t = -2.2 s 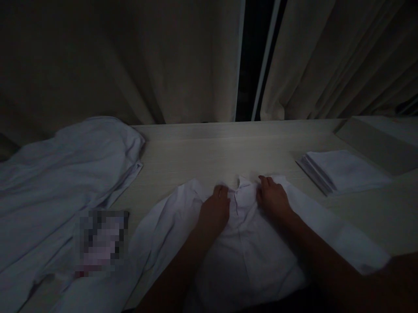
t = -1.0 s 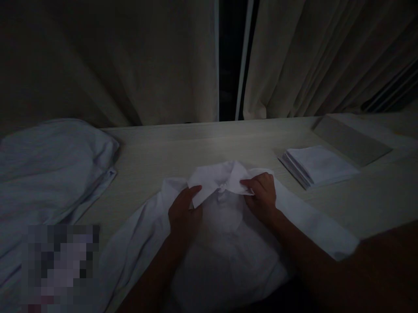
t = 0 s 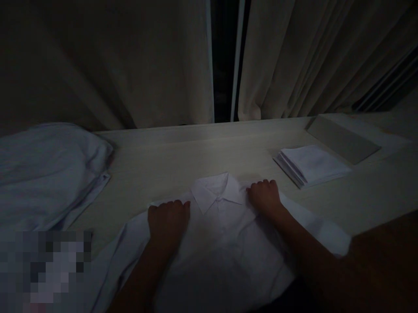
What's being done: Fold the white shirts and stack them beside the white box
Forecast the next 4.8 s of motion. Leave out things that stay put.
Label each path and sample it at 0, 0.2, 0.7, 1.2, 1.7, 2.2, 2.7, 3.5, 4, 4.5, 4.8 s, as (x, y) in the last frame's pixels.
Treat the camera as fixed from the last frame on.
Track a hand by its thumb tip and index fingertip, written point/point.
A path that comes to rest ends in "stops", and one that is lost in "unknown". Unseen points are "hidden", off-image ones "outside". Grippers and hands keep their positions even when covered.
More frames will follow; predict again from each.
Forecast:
white long-sleeved collared shirt: (223, 250) (223, 249) (223, 250) (220, 248) (220, 250) (222, 250) (222, 249) (222, 248) (222, 244) (221, 241) (222, 235)
left hand: (191, 202)/(180, 209) (191, 198)/(188, 189) (189, 198)/(190, 204) (181, 196)/(182, 189) (188, 191)/(187, 187) (183, 199)/(187, 192) (188, 198)/(190, 188) (191, 193)/(189, 187) (194, 200)/(190, 190) stops
right hand: (248, 188)/(251, 190) (240, 185)/(238, 176) (239, 191)/(237, 189) (237, 183)/(237, 185) (238, 179)/(237, 178) (238, 206)/(229, 189) (244, 200)/(231, 185) (241, 180)/(238, 168) (235, 191)/(232, 182) (229, 173)/(227, 165) (225, 169)/(228, 167)

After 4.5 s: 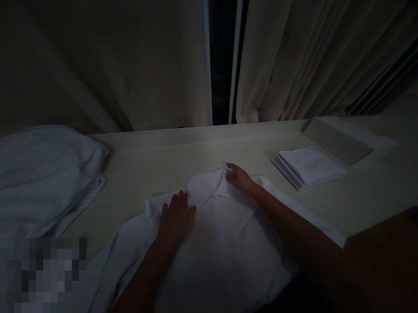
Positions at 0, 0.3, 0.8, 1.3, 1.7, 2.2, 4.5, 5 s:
left hand: (193, 207)/(186, 194) (194, 207)/(185, 194) (199, 208)/(187, 192) (236, 277)/(234, 239) (245, 297)/(248, 259) (213, 239)/(203, 214) unknown
right hand: (228, 176)/(226, 168) (223, 172)/(227, 170) (216, 194)/(219, 180) (240, 230)/(238, 209) (243, 219)/(244, 198) (223, 224)/(224, 202) (211, 222)/(211, 202) (211, 222)/(211, 202)

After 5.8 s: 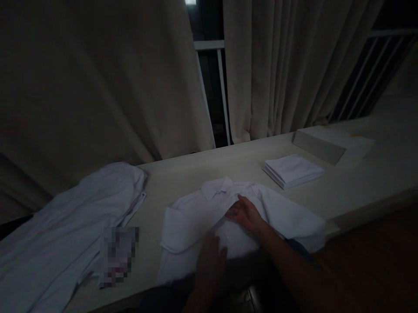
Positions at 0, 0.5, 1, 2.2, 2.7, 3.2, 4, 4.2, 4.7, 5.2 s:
white long-sleeved collared shirt: (225, 230) (225, 229) (224, 228) (222, 228) (221, 220) (217, 224) (215, 224) (214, 224) (212, 223) (210, 225)
left hand: (224, 250)/(221, 239) (192, 233)/(188, 228) (190, 232)/(184, 223) (193, 234)/(189, 222) (195, 218)/(193, 208) (168, 217)/(170, 224) (171, 218)/(171, 224) (170, 217)/(170, 223) (173, 222)/(169, 229) (168, 234)/(169, 227)
right hand: (239, 199)/(236, 201) (253, 189)/(249, 186) (257, 205)/(259, 201) (213, 208)/(215, 195) (212, 197)/(215, 187) (205, 184)/(204, 183) (206, 175)/(208, 172) (206, 176)/(207, 172) (181, 199)/(180, 192) (173, 200)/(179, 198)

